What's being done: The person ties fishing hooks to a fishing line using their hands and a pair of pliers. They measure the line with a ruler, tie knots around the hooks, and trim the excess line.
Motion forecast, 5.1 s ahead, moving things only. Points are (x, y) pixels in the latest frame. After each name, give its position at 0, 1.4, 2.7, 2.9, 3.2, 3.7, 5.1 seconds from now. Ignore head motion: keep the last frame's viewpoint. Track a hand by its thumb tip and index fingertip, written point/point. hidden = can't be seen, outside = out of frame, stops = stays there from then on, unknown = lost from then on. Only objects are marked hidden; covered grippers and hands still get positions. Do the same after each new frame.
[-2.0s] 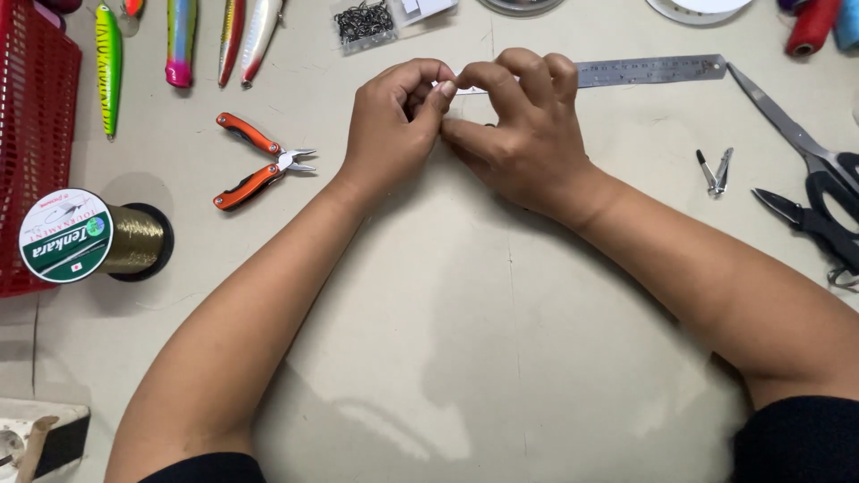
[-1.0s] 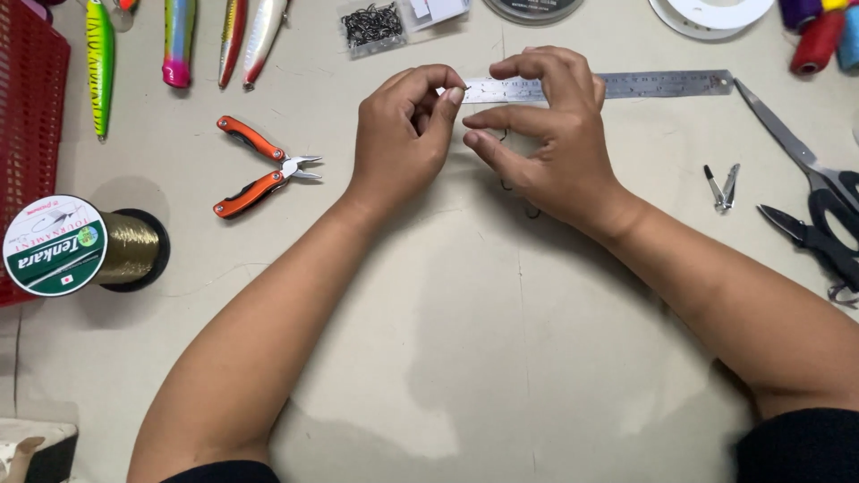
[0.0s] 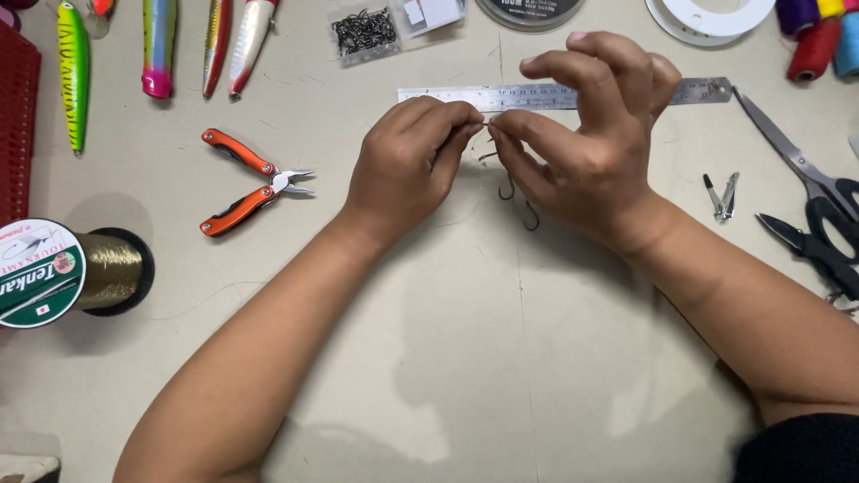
dark fishing hook with line: (483, 125) (470, 106) (471, 108) (472, 112) (478, 119) stops
left hand: (470, 123)/(475, 122) (458, 109)/(465, 113) (464, 110)/(466, 113) (464, 116)/(468, 116) (469, 122)/(473, 120) stops
right hand: (498, 108)/(509, 130) (508, 122)/(484, 125) (486, 148)/(474, 142) (470, 139)/(482, 126) (469, 130)/(482, 135) (494, 122)/(498, 139) (527, 93)/(511, 77)

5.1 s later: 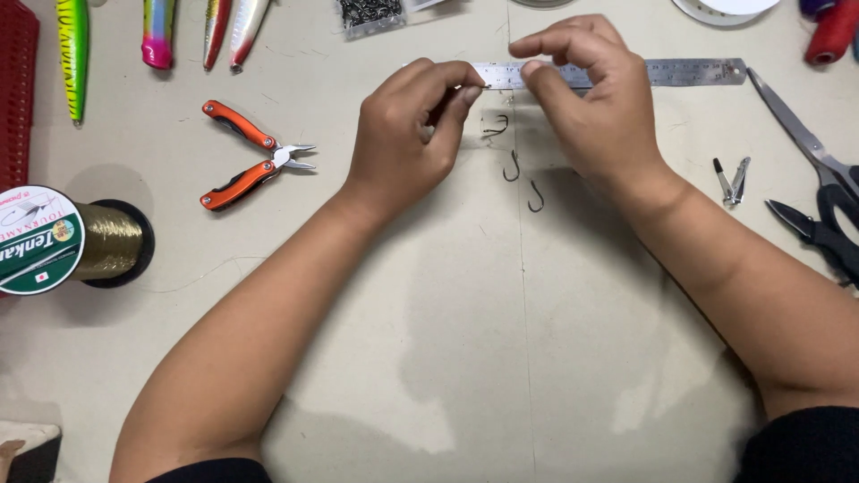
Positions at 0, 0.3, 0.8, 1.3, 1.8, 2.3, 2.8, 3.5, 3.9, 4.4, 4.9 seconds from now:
dark fishing hook with line: (483, 87) (470, 74) (484, 86) (491, 96) (491, 99) (489, 96) (496, 100) (488, 100) (483, 93) (482, 93) (490, 94)
left hand: (472, 91)/(478, 85) (460, 81)/(464, 81) (472, 91)/(477, 89) (478, 100)/(479, 96) (478, 99)/(479, 106) (475, 97)/(480, 95) (479, 98)/(483, 105) (481, 102)/(487, 104) (475, 95)/(477, 98) (475, 99)/(479, 106) (487, 101)/(487, 108)
right hand: (531, 65)/(515, 48) (492, 112)/(472, 96) (482, 100)/(485, 109) (508, 80)/(515, 103) (527, 57)/(518, 55) (487, 111)/(493, 95) (501, 102)/(498, 108) (494, 100)/(500, 106) (485, 97)/(492, 88) (484, 85)/(494, 89) (500, 83)/(505, 89)

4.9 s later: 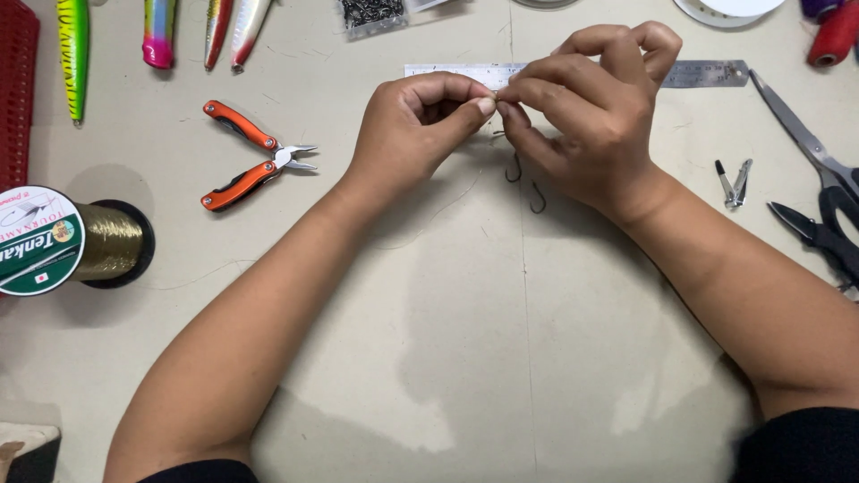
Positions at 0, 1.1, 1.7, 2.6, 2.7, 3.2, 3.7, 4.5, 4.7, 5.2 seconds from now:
dark fishing hook with line: (494, 97) (492, 105) (500, 94) (501, 94) (502, 94) (497, 99) (497, 101) (500, 81) (501, 78) (497, 89)
left hand: (490, 103)/(491, 111) (486, 111)/(508, 78) (486, 105)/(502, 86) (483, 107)/(503, 87) (486, 109)/(502, 89) (480, 100)/(492, 101) (485, 108)/(498, 95) (507, 104)/(519, 78) (513, 106)/(525, 108) (504, 109)/(504, 119)
right hand: (504, 86)/(509, 92) (507, 100)/(502, 112) (511, 89)/(507, 100) (509, 90)/(505, 101) (509, 90)/(505, 101) (506, 95)/(505, 106) (505, 95)/(504, 107) (526, 87)/(508, 78) (527, 91)/(517, 83) (523, 99)/(510, 98)

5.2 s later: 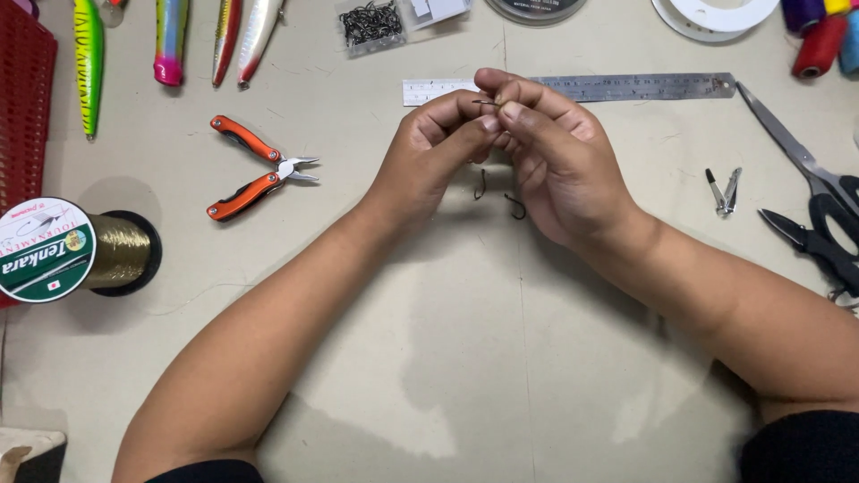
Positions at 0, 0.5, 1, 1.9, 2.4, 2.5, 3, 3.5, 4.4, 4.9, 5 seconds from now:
dark fishing hook with line: (487, 103) (488, 102) (485, 107) (483, 106) (487, 126) (486, 127) (486, 130) (482, 106) (483, 116) (482, 132) (478, 136)
left hand: (494, 122)/(494, 131) (490, 121)/(489, 132) (493, 125)/(478, 145) (473, 105)/(468, 108) (476, 133)/(463, 140) (472, 138)/(463, 144) (464, 143)/(461, 149) (469, 111)/(460, 116) (469, 124)/(477, 109) (291, 209)/(274, 138) (291, 200)/(275, 146)
right hand: (512, 113)/(500, 112) (506, 111)/(501, 114) (506, 114)/(498, 111) (501, 110)/(496, 110) (509, 122)/(534, 143) (510, 124)/(536, 143) (510, 120)/(542, 147) (512, 114)/(522, 135) (496, 120)/(503, 128) (505, 140)/(510, 145) (502, 144)/(507, 149)

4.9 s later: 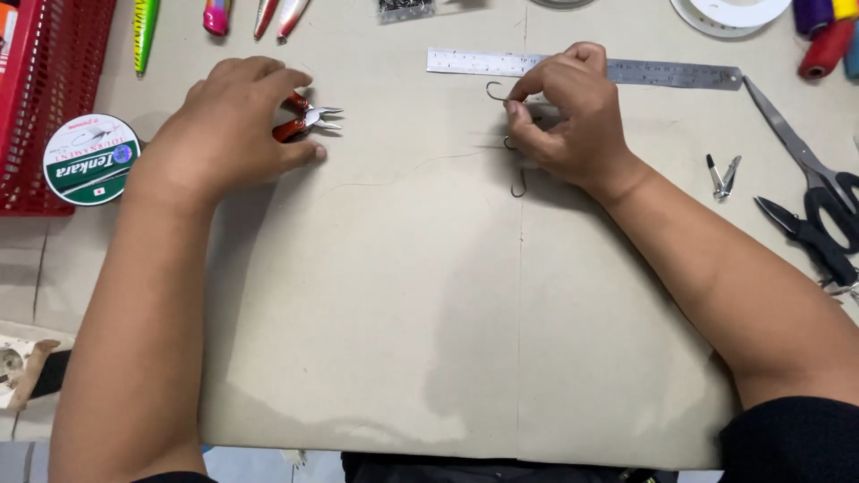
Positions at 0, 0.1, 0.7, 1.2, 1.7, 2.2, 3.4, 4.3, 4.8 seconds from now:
dark fishing hook with line: (497, 93) (493, 96) (494, 84) (484, 89) (479, 95) stops
orange-handled pliers: (293, 117) (291, 112) (397, 87) (417, 101) (421, 105) stops
left hand: (315, 152)/(306, 87) (316, 146)/(306, 95) (424, 93)/(408, 63) (441, 100)/(422, 76) (445, 103)/(427, 85) (449, 108)/(429, 94) (453, 109)/(429, 100) (449, 113)/(421, 106) (450, 111)/(420, 107)
right hand: (517, 102)/(521, 107) (514, 106)/(518, 111) (515, 91)/(516, 101) (510, 88)/(514, 106) (499, 93)/(510, 110) (498, 95)/(509, 113) (498, 96)/(506, 113) (503, 112)/(524, 132) (509, 109)/(536, 134)

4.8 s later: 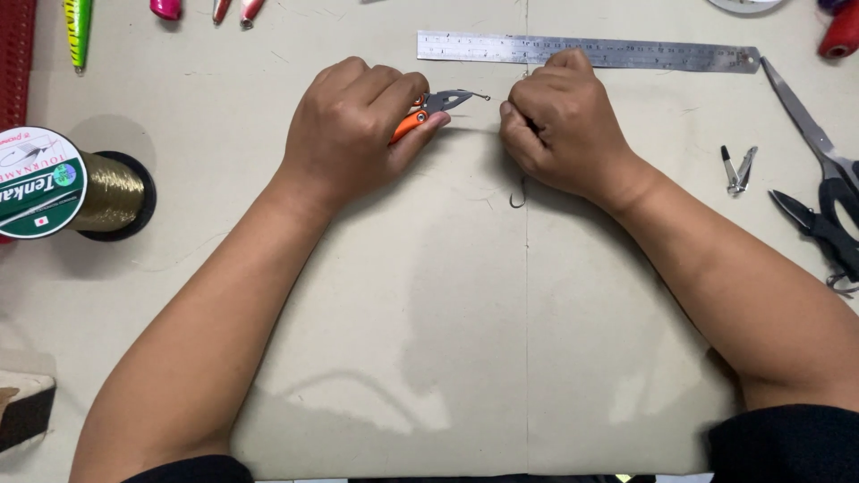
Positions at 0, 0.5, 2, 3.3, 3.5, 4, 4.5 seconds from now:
dark fishing hook with line: (474, 94) (461, 115) (499, 102) (470, 72) (471, 75) (467, 75) (463, 82)
orange-handled pliers: (413, 109) (355, 90) (244, 128) stops
metal nail clipper: (738, 172) (738, 172) (738, 172) (719, 143) (679, 87) (509, 42) (498, 60)
left hand: (443, 109)/(409, 105) (382, 97)/(359, 79) (490, 108)/(492, 104) (464, 67)/(468, 60) (459, 68)/(469, 61) (457, 69)/(465, 51) (453, 69)/(461, 69)
right hand: (509, 104)/(539, 132) (494, 121)/(514, 137) (513, 105)/(522, 130) (721, 161)/(719, 110) (684, 102)/(682, 41) (515, 52)/outside (500, 74)/(510, 19)

